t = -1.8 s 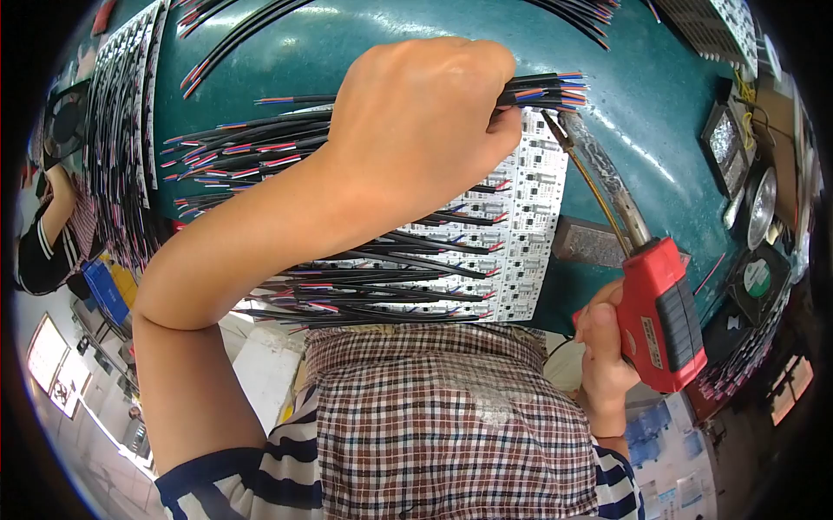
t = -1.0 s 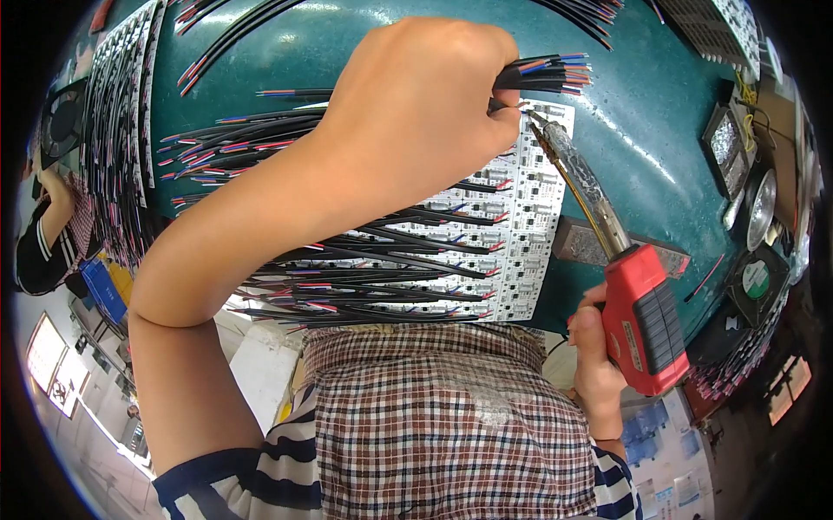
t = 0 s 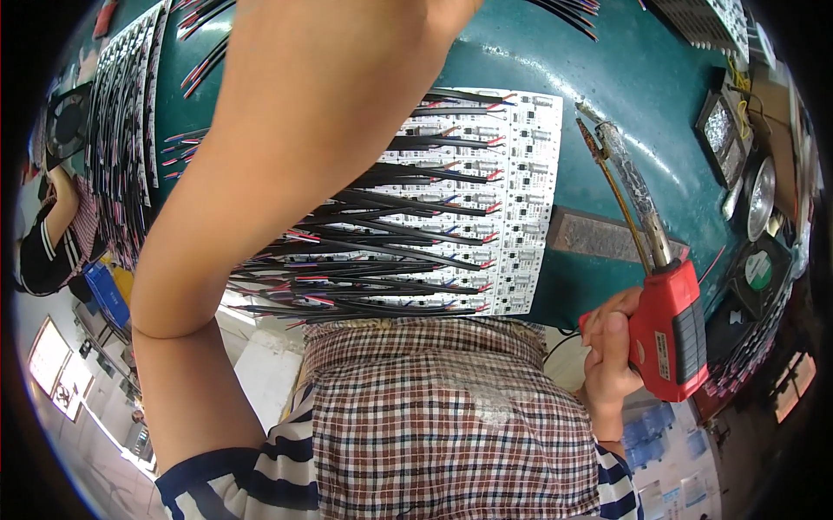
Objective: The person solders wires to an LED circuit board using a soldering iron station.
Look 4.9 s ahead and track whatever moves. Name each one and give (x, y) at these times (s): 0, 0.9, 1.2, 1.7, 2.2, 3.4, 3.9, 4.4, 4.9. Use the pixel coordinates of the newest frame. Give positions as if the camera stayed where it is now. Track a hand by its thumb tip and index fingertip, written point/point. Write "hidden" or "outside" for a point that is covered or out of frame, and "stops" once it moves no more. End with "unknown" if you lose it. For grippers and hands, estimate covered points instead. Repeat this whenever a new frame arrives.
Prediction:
red soldering gun: (666, 289) (621, 281) (634, 291) (617, 291) (631, 300) (607, 296) (617, 304) (606, 303) (620, 310)
bundle of black wires with blue and orange tips: (499, 91) (495, 122) (500, 124) (502, 116) (499, 118) (486, 143) (495, 145) (495, 135) (501, 138)
left hand: outside (496, 128)/(466, 126) (497, 130)/(471, 125) (494, 132)/(475, 119) (491, 134)/(473, 119) (492, 156)/(474, 148) (490, 157)/(475, 149) (484, 152)/(477, 141) (483, 154)/(477, 141)
right hand: (605, 312)/(616, 308) (560, 317)/(574, 309) (579, 322)/(589, 311) (558, 326)/(571, 315) (575, 327)/(589, 310) (552, 332)/(565, 319) (555, 336)/(570, 321) (550, 336)/(565, 322) (560, 341)/(572, 327)

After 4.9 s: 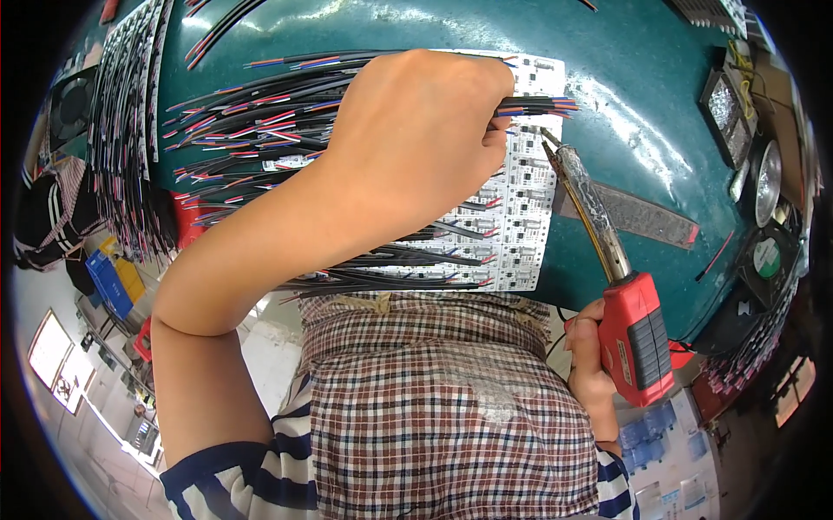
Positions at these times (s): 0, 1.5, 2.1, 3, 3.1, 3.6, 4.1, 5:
red soldering gun: (629, 294) (603, 282) (608, 285) (623, 296) (623, 297) (609, 298) (600, 294) (599, 293)
bundle of black wires with blue and orange tips: (502, 107) (486, 140) (484, 125) (487, 115) (485, 103) (473, 145) (480, 157) (484, 144)
left hand: (485, 122)/(478, 109) (486, 148)/(469, 141) (484, 137)/(473, 123) (502, 131)/(490, 110) (493, 117)/(481, 106) (484, 155)/(469, 147) (492, 166)/(471, 160) (487, 160)/(476, 145)
right hand: (566, 326)/(578, 311) (550, 317)/(563, 303) (551, 320)/(562, 303) (561, 323)/(568, 316) (562, 322)/(568, 316) (554, 324)/(566, 311) stops

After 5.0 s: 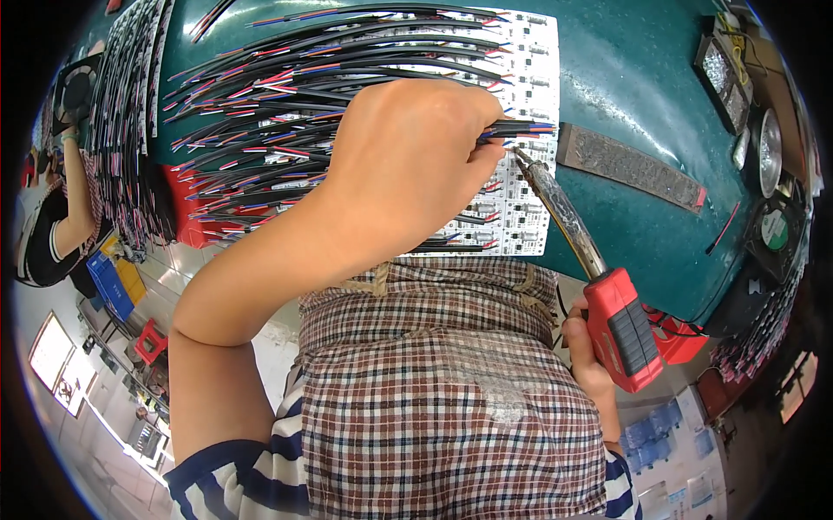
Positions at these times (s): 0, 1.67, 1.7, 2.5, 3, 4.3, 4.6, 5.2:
red soldering gun: (609, 289) (602, 293) (601, 293) (602, 298) (617, 306) (597, 304) (603, 310) (596, 306)
bundle of black wires with blue and orange tips: (487, 130) (475, 152) (474, 153) (482, 145) (484, 148) (480, 187) (485, 189) (483, 178)
left hand: (490, 147)/(479, 130) (488, 164)/(473, 154) (488, 164)/(474, 154) (486, 162)/(474, 151) (480, 159)/(468, 153) (487, 186)/(476, 182) (485, 189)/(477, 184) (491, 183)/(479, 177)
right hand: (556, 322)/(570, 307) (550, 329)/(563, 313) (550, 328)/(563, 312) (551, 332)/(566, 315) (560, 332)/(572, 320) (548, 335)/(562, 320) stops

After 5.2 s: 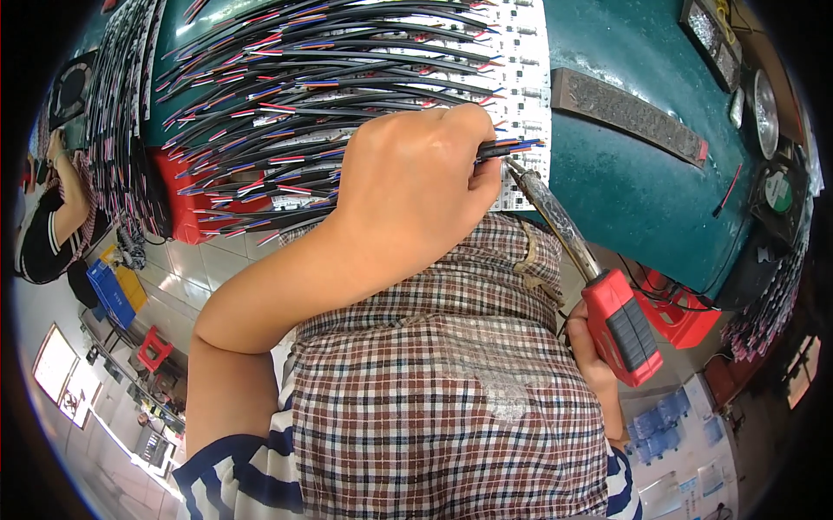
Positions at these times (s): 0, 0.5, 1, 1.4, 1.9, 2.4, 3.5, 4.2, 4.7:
red soldering gun: (605, 290) (604, 293) (625, 298) (632, 300) (609, 305) (601, 296) (605, 315) (675, 302) (698, 291)
bundle of black wires with blue and orange tips: (479, 151) (480, 154) (480, 152) (479, 121) (471, 198) (474, 195) (481, 189) (472, 167) outside
left hand: (487, 156)/(474, 149) (484, 159)/(472, 153) (486, 158)/(474, 149) (487, 114)/(487, 104) (481, 196)/(483, 184) (482, 191)/(475, 184) (489, 191)/(477, 184) (488, 148)/(492, 133) outside
right hand: (555, 326)/(573, 310) (556, 327)/(572, 312) (568, 327)/(577, 315) (571, 326)/(581, 313) (556, 341)/(570, 328) (552, 331)/(567, 320) (562, 336)/(581, 322) (624, 319)/(634, 297) (648, 312)/(661, 292)

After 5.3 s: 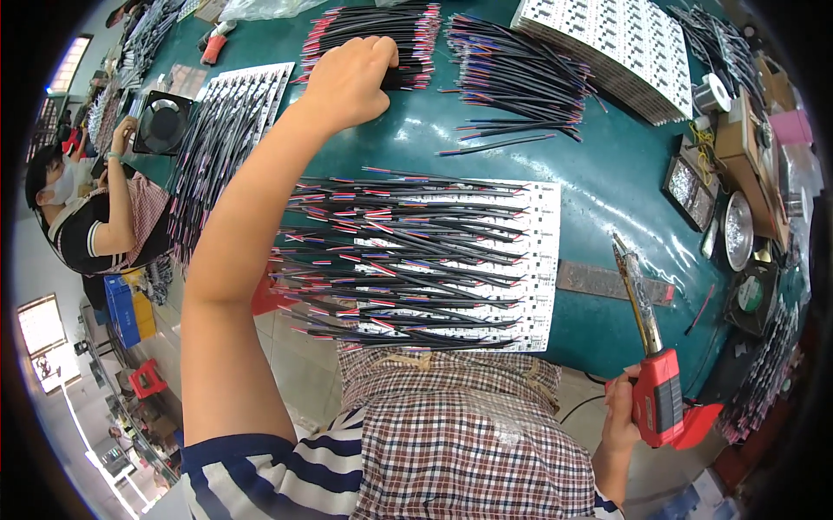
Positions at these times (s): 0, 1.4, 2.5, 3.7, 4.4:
red soldering gun: (656, 360) (659, 355) (693, 340) (728, 261) (741, 330)
bundle of black wires with red and white tips: (368, 73) (326, 42) (323, 69) (576, 214) (403, 69)
left hand: (369, 84)/(384, 61) (373, 53)/(354, 55) (347, 23)/(341, 42) (624, 252)/(610, 188) (431, 64)/(433, 61)
right hand: (616, 383)/(627, 368) (620, 378)/(631, 361) (637, 361)/(661, 342) (612, 262)/(679, 233) (653, 327)/(709, 307)

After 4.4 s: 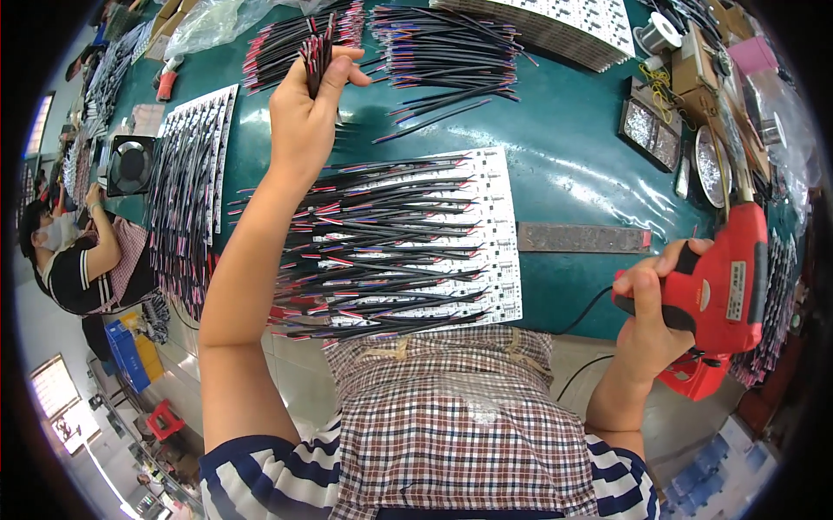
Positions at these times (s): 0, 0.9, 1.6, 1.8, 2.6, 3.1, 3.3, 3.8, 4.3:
red soldering gun: (731, 253) (664, 242) (621, 264) (615, 262) (631, 261) (623, 274) (621, 275) (625, 280) (618, 283)
bundle of black wires with red and white tips: (318, 68) (448, 131) (472, 158) (474, 159) (482, 158) stops
left hand: (349, 58)/(354, 56) (475, 158)/(455, 153) (486, 169)/(467, 157) stops
right hand: (629, 270)/(689, 236) (609, 296)/(625, 259) (582, 311)/(596, 289) (577, 311)/(586, 289) (591, 308)/(607, 278) (587, 317)/(599, 295) (592, 316)/(602, 297) (592, 319)/(601, 296) (578, 323)/(589, 311)

